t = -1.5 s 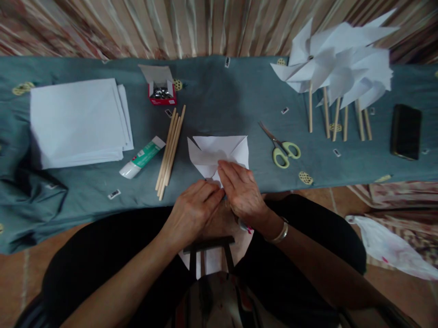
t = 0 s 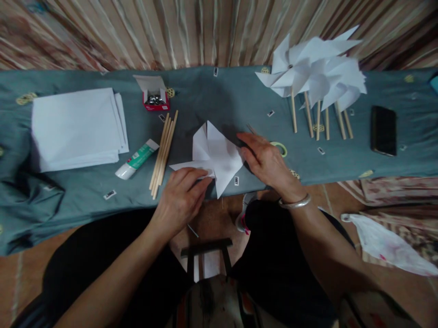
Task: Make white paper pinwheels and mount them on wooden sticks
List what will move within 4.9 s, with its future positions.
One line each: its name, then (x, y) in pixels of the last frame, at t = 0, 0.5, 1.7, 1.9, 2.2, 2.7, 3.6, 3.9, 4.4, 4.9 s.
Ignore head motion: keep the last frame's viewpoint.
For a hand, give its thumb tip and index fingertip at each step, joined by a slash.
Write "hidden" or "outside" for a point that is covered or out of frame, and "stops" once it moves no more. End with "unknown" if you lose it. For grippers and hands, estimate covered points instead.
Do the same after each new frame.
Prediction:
left hand: (204, 188)/(212, 180) (205, 187)/(214, 179) (205, 185)/(212, 179) (212, 184)/(214, 180) (212, 181)/(213, 180) (212, 192)/(218, 188) (212, 193)/(221, 181) (213, 194)/(222, 182) stops
right hand: (243, 149)/(234, 137) (237, 149)/(231, 137) (241, 160)/(231, 154) (242, 161)/(233, 156) (248, 163)/(237, 156) (237, 189)/(229, 187) (225, 169)/(221, 172) (224, 168)/(219, 170) (224, 169)/(219, 172) (224, 171)/(214, 170)

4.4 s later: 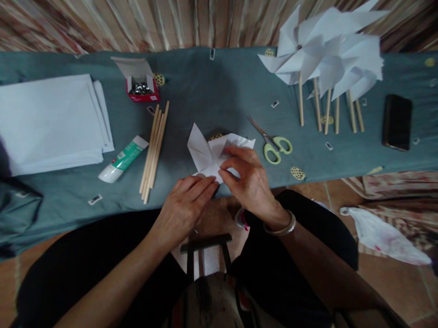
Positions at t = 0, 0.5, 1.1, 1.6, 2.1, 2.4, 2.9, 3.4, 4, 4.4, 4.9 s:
left hand: (211, 198)/(221, 184) (212, 199)/(219, 184) (213, 197)/(219, 185) (214, 195)/(219, 182) (213, 195)/(218, 182) (214, 193)/(219, 182) (210, 190)/(216, 180) (201, 181)/(211, 175) (203, 179)/(213, 171) (203, 177)/(216, 169) (204, 177)/(215, 168)
right hand: (223, 169)/(217, 172) (222, 172)/(211, 170) (221, 177)/(207, 166) (227, 176)/(211, 165) (222, 178)/(212, 167) (227, 175)/(211, 165) (245, 145)/(239, 132) (250, 157)/(246, 147) (230, 177)/(221, 170) (229, 177)/(219, 170) (229, 176)/(216, 164)

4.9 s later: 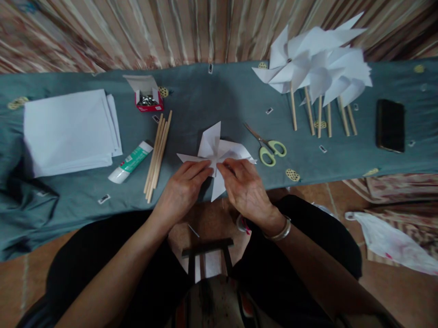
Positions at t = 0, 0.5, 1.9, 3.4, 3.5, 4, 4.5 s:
right hand: (227, 177)/(215, 166) (225, 172)/(212, 162) (248, 164)/(239, 159) (222, 159)/(216, 162) (222, 159)/(216, 159) (220, 160)/(214, 160) (219, 162)/(220, 162)

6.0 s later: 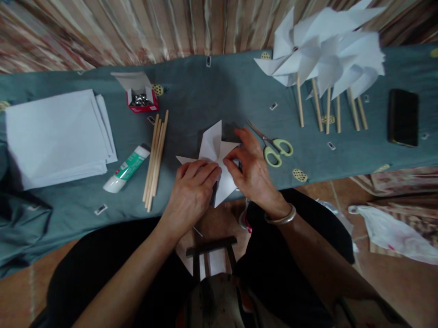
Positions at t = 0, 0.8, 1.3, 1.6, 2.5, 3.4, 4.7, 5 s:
white paper pinwheel without a stick: (218, 160) (219, 159) (219, 159) (221, 160) (217, 160) (218, 159) (215, 149) (213, 156)
left hand: (212, 181)/(223, 170) (215, 180)/(223, 171) (214, 179)/(225, 171) (214, 179)/(225, 173) (213, 183)/(223, 173) (213, 181)/(221, 173) (183, 154)/(163, 129) (194, 155)/(205, 152)
right hand: (228, 160)/(224, 163) (227, 160)/(218, 157) (226, 161)/(216, 158) (242, 147)/(239, 136) (224, 155)/(218, 137) (223, 153)/(220, 136) (218, 150)/(225, 129) (222, 156)/(228, 130)

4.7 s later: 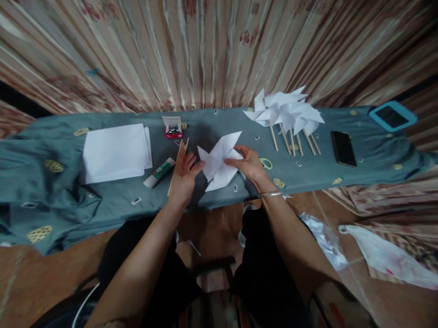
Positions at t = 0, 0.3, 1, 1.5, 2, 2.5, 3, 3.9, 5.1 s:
white paper pinwheel without a stick: (220, 161) (221, 162) (216, 158) (219, 159) (219, 159) (218, 159) (215, 157) (223, 168) (224, 174)
left hand: (201, 162)/(187, 148) (212, 158)/(216, 160) (218, 160)/(210, 157) (221, 161)/(215, 159) (222, 163)/(215, 159) (221, 162)/(213, 157) (218, 160)/(209, 155) (224, 168)/(217, 165) (218, 176)/(214, 175)
right hand: (223, 161)/(227, 149) (227, 161)/(230, 149) (244, 166)/(238, 158) (232, 169)/(230, 169) (228, 167)/(228, 168) (228, 167)/(227, 168) (233, 169)/(233, 150) (223, 171)/(227, 159) (225, 179)/(228, 164)

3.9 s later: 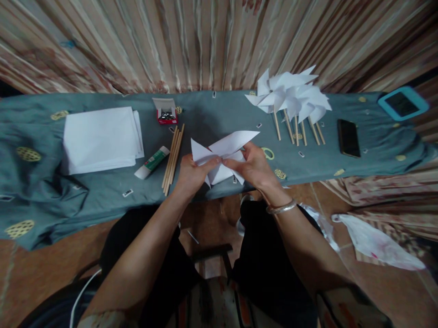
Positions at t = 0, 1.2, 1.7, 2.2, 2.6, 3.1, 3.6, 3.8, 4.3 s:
white paper pinwheel without a stick: (222, 158) (222, 164) (220, 164) stops
left hand: (222, 157)/(214, 154) (216, 166)/(212, 165) (212, 164)/(210, 165) (210, 166)/(209, 165) (210, 165)/(208, 165) (209, 165)/(207, 165) (209, 164)/(207, 165) (212, 164)/(205, 154) (221, 171)/(214, 164)
right hand: (222, 161)/(226, 148) (223, 170)/(227, 153) (221, 170)/(225, 154) (220, 171)/(222, 155) (219, 172)/(221, 156) (218, 172)/(221, 157) (215, 171)/(220, 156) (217, 165)/(222, 153) (216, 169)/(221, 156)

